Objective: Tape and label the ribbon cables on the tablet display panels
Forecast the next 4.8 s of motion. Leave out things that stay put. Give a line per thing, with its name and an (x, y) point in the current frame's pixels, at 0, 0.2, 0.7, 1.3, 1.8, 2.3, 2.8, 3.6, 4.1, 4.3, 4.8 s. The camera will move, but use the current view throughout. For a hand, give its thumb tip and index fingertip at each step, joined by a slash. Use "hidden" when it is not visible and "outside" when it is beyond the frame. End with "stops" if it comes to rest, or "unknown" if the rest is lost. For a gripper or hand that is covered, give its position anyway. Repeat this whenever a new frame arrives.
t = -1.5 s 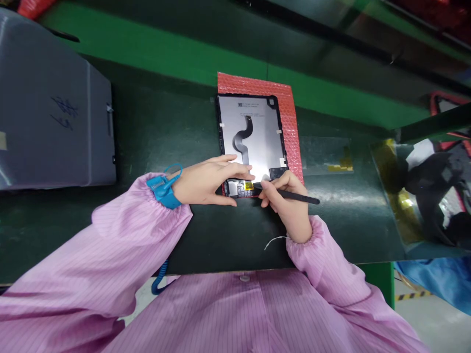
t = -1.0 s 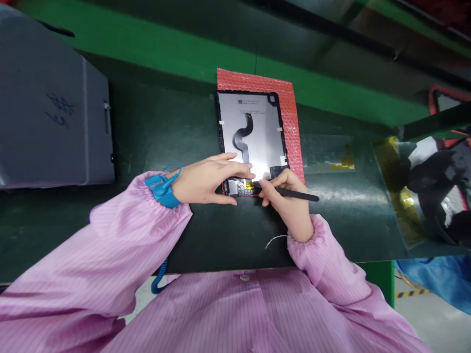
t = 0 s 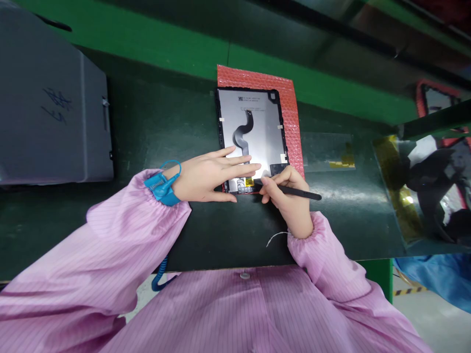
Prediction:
black tweezers: (293, 191) (293, 192) (292, 191) (292, 191) (291, 191) (322, 193) (338, 214) (294, 115) (264, 122) (262, 124) (292, 123)
tablet display panel: (252, 139) (252, 139) (252, 139) (252, 139) (252, 139) (252, 139) (252, 139) (252, 139) (252, 139) (252, 139) (261, 144)
red bubble wrap sheet: (261, 129) (261, 129) (261, 129) (261, 129) (261, 129) (261, 129) (261, 129) (261, 129) (261, 129) (261, 129) (271, 138)
white tape strip: hidden hidden hidden hidden hidden outside outside (256, 141) (233, 143) (232, 146) outside
left hand: (237, 199)/(259, 170) (237, 198)/(261, 171) (236, 198)/(259, 171) (237, 197)/(255, 177) (235, 197)/(251, 189) (220, 204)/(240, 174) outside/(44, 254) (212, 144)/(221, 141) (223, 153)/(231, 150) (231, 164)/(237, 157) (252, 200)/(267, 177)
right hand: (261, 177)/(275, 189) (260, 178)/(274, 189) (260, 177)/(274, 190) (261, 179)/(274, 190) (262, 177)/(275, 189) (296, 172)/(301, 185) (326, 189)/(307, 194) (246, 131)/(279, 123) (231, 135)/(256, 129) (229, 133)/(254, 129) (277, 120)/(287, 115)

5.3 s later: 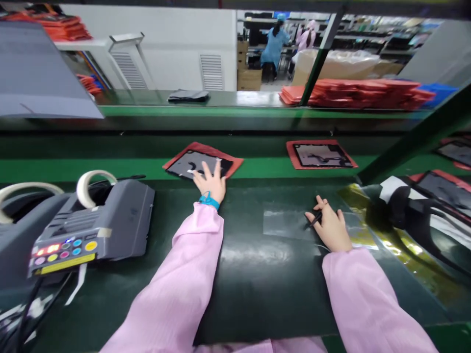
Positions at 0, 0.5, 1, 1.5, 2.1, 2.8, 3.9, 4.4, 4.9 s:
black tweezers: (315, 220) (315, 222) (316, 225) (316, 227) (315, 203) (328, 222) (262, 269) stops
tablet display panel: (200, 165) (165, 160) stops
red bubble wrap sheet: (204, 162) (165, 159) stops
tablet display panel: (322, 155) (305, 153) (273, 156) (232, 220) (229, 226) (233, 225) stops
red bubble wrap sheet: (321, 154) (304, 152) (272, 157) (241, 213) stops
yellow tape piece: hidden hidden hidden hidden hidden (304, 216) (230, 262) stops
left hand: (224, 178)/(217, 164) (251, 178)/(257, 168) (273, 183)/(273, 179) (224, 208)/(218, 197) (213, 212)/(201, 198) (241, 243)/(249, 226) (210, 270)/(234, 251) (208, 269)/(232, 242) (209, 270)/(232, 241)
right hand: (308, 215)/(312, 213) (331, 170)/(325, 171) (300, 178)/(298, 182) (304, 223)/(311, 223) (321, 196)/(309, 202) (306, 214)/(317, 221) (244, 259)/(253, 269) (239, 262)/(249, 270) (240, 262)/(249, 271)

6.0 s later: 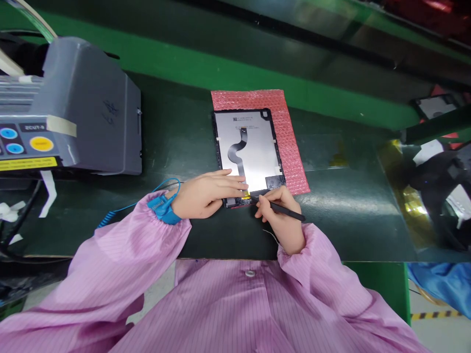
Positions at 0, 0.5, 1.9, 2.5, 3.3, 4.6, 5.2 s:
black tweezers: (279, 208) (299, 201) (266, 169) (260, 146) (260, 138) (348, 160) hidden
tablet display panel: (247, 156) (247, 156) (247, 156) (247, 156) (247, 156) (225, 73) outside
red bubble wrap sheet: (258, 145) (258, 145) (258, 145) (258, 145) (258, 145) (239, 73) (92, 1)
tablet display panel: (437, 108) (437, 108) (437, 108) (437, 108) (437, 108) (437, 108) (376, 70)
red bubble wrap sheet: hidden (449, 108) (449, 108) (449, 108) (449, 108) (449, 108) (380, 69)
white tape strip: (49, 193) (49, 193) (228, 181) (233, 156) (229, 159) hidden outside
left hand: (217, 195)/(248, 197) (225, 200)/(250, 197) (234, 191)/(231, 196) (212, 164)/(225, 164) (218, 176)/(232, 172) (247, 112)/(235, 83) (304, 135)/(317, 129)
right hand: (258, 198)/(266, 208) (283, 186)/(285, 198) (227, 189)/(255, 173) (232, 155)/(254, 148) (245, 135)/(260, 134) (339, 155)/(341, 152) (383, 103)/(385, 105)

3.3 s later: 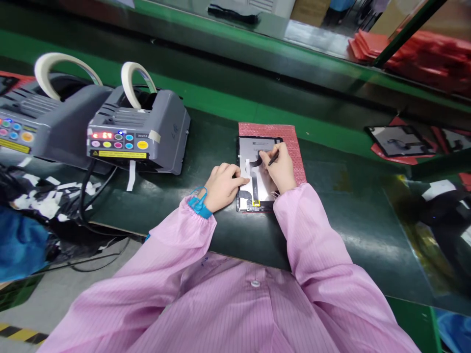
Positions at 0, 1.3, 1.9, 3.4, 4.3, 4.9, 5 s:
black tweezers: (273, 158) (354, 187) hidden (291, 169) (306, 191) (316, 182) (323, 179)
tablet display panel: (263, 174) (251, 111) (181, 71) stops
red bubble wrap sheet: (271, 165) (269, 109) (189, 71) stops
tablet display panel: (400, 140) (400, 140) (371, 115) (272, 132) (267, 166) (267, 181) (267, 181)
red bubble wrap sheet: (400, 143) (400, 143) (374, 115) (248, 167) (265, 158) (266, 176) (265, 175)
white tape strip: (247, 172) hidden (184, 75) stops
left hand: (236, 184)/(247, 183) (265, 138)/(258, 117) (310, 159)/(322, 156) (230, 130)/(245, 139) (244, 150)/(248, 139) (253, 158)/(255, 149) (253, 155)/(253, 147)
right hand: (261, 154)/(274, 155) (345, 181)/(348, 179) (387, 141)/(389, 142) (271, 176)/(262, 182) (302, 186)/(298, 186) (299, 182)/(306, 181) (313, 175)/(316, 174)

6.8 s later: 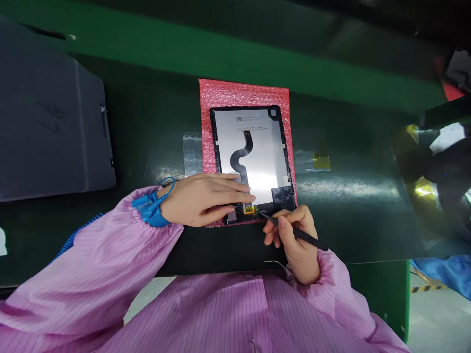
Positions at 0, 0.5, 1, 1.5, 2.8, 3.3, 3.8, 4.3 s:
black tweezers: (296, 232) (289, 231) (289, 230) (311, 230) (266, 157) (254, 150) (317, 174) (379, 199)
tablet display panel: (252, 163) (252, 163) (252, 163) (252, 163) (252, 163) (252, 163) (252, 164) (194, 60)
red bubble wrap sheet: (247, 151) (247, 151) (247, 151) (247, 151) (247, 151) (247, 151) (248, 155) (194, 62)
white tape strip: (2, 241) (2, 241) (2, 241) (2, 241) (241, 174) (241, 170) (82, 10) (82, 10)
left hand: (232, 211)/(256, 206) (231, 214)/(254, 206) (234, 214)/(246, 222) (226, 228)/(248, 206) (217, 173)/(215, 184) (227, 187)/(236, 178) (245, 229)/(268, 212) (232, 112)/(236, 80)
right hand: (280, 217)/(285, 229) (273, 219)/(281, 229) (270, 219)/(279, 230) (298, 212)/(297, 223) (230, 169)/(264, 162) (221, 158)/(252, 151) (301, 170)/(307, 164) (364, 195)/(368, 193)

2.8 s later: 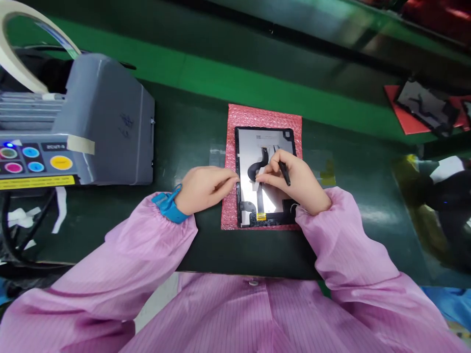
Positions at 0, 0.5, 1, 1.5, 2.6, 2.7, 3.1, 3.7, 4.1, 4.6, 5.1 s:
black tweezers: (283, 169) (273, 163) (325, 190) (385, 220) (385, 97) (361, 109) (340, 133) (387, 174) (340, 185) (305, 189) (383, 197)
tablet display panel: (268, 177) (268, 177) (268, 175) (228, 88) (150, 38) stops
red bubble wrap sheet: (263, 167) (263, 167) (265, 167) (227, 89) (151, 48) stops
tablet display panel: (427, 106) (427, 106) (427, 106) (427, 106) (392, 59) (377, 59) (307, 103) (341, 157) (276, 170) (260, 179) (256, 171)
red bubble wrap sheet: (414, 110) (414, 110) (414, 110) (414, 110) (371, 66) (360, 58) (293, 100) (275, 195) (277, 177) (264, 180) (258, 171)
white tape strip: (255, 183) (253, 180) (151, 49) stops
left hand: (240, 179)/(234, 189) (245, 192)/(252, 186) (256, 234)/(279, 220) (253, 129)/(259, 105) (321, 138)/(322, 132) (322, 128)/(318, 123) (288, 107)/(289, 109) (253, 141)/(254, 145) (246, 128)/(243, 130) (244, 130)/(233, 123) (238, 132)/(225, 106)
right hand: (253, 176)/(281, 173) (244, 167)/(270, 163) (311, 184)/(317, 180) (371, 215)/(375, 213) (376, 102)/(374, 105) (357, 104)/(357, 109) (318, 128)/(332, 132) (361, 174)/(370, 177) (324, 179)/(339, 181) (294, 186)/(297, 185) (385, 184)/(372, 185)

